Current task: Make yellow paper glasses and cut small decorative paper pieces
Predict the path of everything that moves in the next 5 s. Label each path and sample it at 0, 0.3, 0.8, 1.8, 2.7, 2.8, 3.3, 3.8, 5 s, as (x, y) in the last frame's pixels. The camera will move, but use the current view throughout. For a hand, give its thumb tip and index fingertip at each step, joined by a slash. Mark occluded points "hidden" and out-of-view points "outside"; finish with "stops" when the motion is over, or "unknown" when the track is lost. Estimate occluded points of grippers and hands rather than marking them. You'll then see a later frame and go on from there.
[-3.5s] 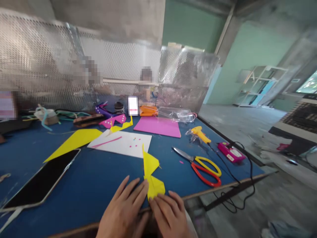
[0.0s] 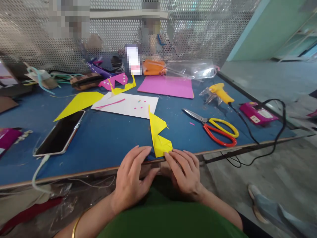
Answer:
yellow folded paper glasses: (157, 135) (157, 136) (153, 133) (152, 148) (154, 147) (153, 148) (163, 150) (157, 125) (165, 131)
left hand: (153, 165)/(151, 150) (157, 155)/(156, 155) (143, 153)/(147, 155) (116, 156)/(114, 150) (160, 137)/(156, 145) (160, 137)/(154, 145) (173, 140)/(176, 138) (173, 131)/(165, 136) (160, 156)/(167, 152)
right hand: (174, 166)/(165, 155) (177, 165)/(169, 152) (187, 149)/(183, 137) (191, 131)/(186, 128) (187, 149)/(182, 141) (201, 145)/(182, 139) (172, 153)/(181, 160) (168, 145)/(171, 153) (176, 154)/(167, 151)

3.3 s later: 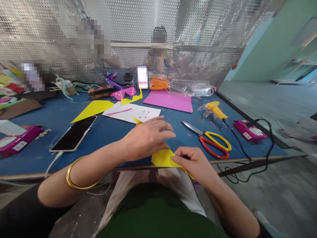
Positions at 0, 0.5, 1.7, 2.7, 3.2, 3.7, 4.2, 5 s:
yellow folded paper glasses: (161, 155) (158, 132) (165, 139) stops
left hand: (170, 145)/(173, 145) (171, 138)/(164, 142) (159, 161)/(165, 157) (161, 158)/(162, 156) (162, 154)/(162, 157) (162, 154)/(161, 157) (162, 154)/(161, 157) (164, 154)/(163, 158)
right hand: (170, 158)/(176, 165) (166, 150)/(168, 158) (173, 160)/(165, 157) (176, 157)/(171, 157) (174, 155)/(173, 157) stops

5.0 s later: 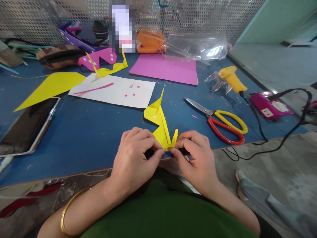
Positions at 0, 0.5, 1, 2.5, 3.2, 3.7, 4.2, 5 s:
left hand: (162, 147)/(161, 153) (162, 147)/(160, 153) (162, 146)/(156, 153) (157, 171)/(163, 157) (159, 166)/(162, 152) (163, 169)/(169, 156) (161, 165)/(165, 153) (154, 166)/(158, 154)
right hand: (174, 147)/(175, 151) (174, 146)/(176, 152) (173, 146)/(176, 152) (176, 168)/(172, 149) (177, 167)/(165, 150) (180, 165)/(166, 152) (179, 163)/(166, 150) (174, 161)/(163, 149)

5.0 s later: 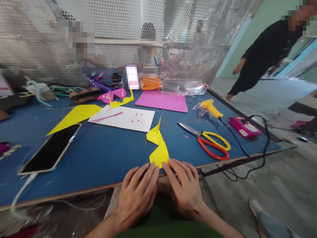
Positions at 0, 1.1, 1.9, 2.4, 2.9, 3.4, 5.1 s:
yellow folded paper glasses: (160, 145) (159, 146) (159, 147) (156, 153) (149, 152) (151, 150) hidden
yellow hot glue gun: (210, 107) (210, 107) (210, 107) (210, 107) (210, 107) (207, 106) (167, 136)
left hand: (156, 182)/(159, 170) (156, 173)/(158, 167) (155, 169)/(160, 169) (128, 163)/(136, 164) unknown
right hand: (173, 177)/(163, 166) (170, 163)/(171, 163) (167, 168)/(164, 171) (167, 152)/(163, 153) (212, 120)/(212, 113) (203, 108)/(208, 101) (169, 146)/(166, 154)

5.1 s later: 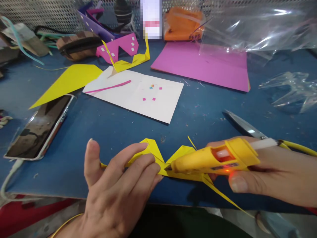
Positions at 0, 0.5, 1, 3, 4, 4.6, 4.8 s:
yellow folded paper glasses: hidden (163, 168) (163, 167) (158, 160) (160, 160) (158, 158) (158, 158)
yellow hot glue gun: (220, 157) (219, 158) (223, 159) (243, 146) (252, 169) outside outside
right hand: (220, 182)/(204, 187) (221, 193)/(195, 185) (220, 188)/(204, 189) (248, 175)/(210, 162) unknown

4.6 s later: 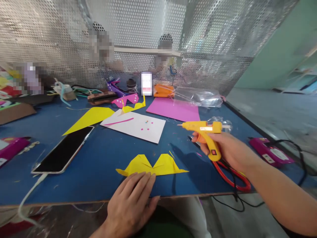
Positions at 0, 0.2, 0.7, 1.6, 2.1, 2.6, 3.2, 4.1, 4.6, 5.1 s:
yellow hot glue gun: (206, 130) (227, 121) (220, 118) (224, 122) stops
left hand: (155, 192)/(156, 177) (155, 191)/(156, 176) (155, 193)/(156, 177) (153, 195)/(156, 178) (154, 196)/(154, 178) (155, 194)/(155, 177) (155, 194)/(156, 179) (155, 189)/(158, 175) (157, 192)/(159, 176) (148, 198)/(153, 183)
right hand: (206, 133)/(197, 138) (221, 126)/(218, 125) (224, 122)/(225, 123) (162, 196)/(153, 180) (162, 192)/(157, 180) (164, 195)/(160, 181) (166, 195)/(158, 181) (176, 195)/(174, 177) (173, 192)/(173, 176) (156, 196)/(156, 177)

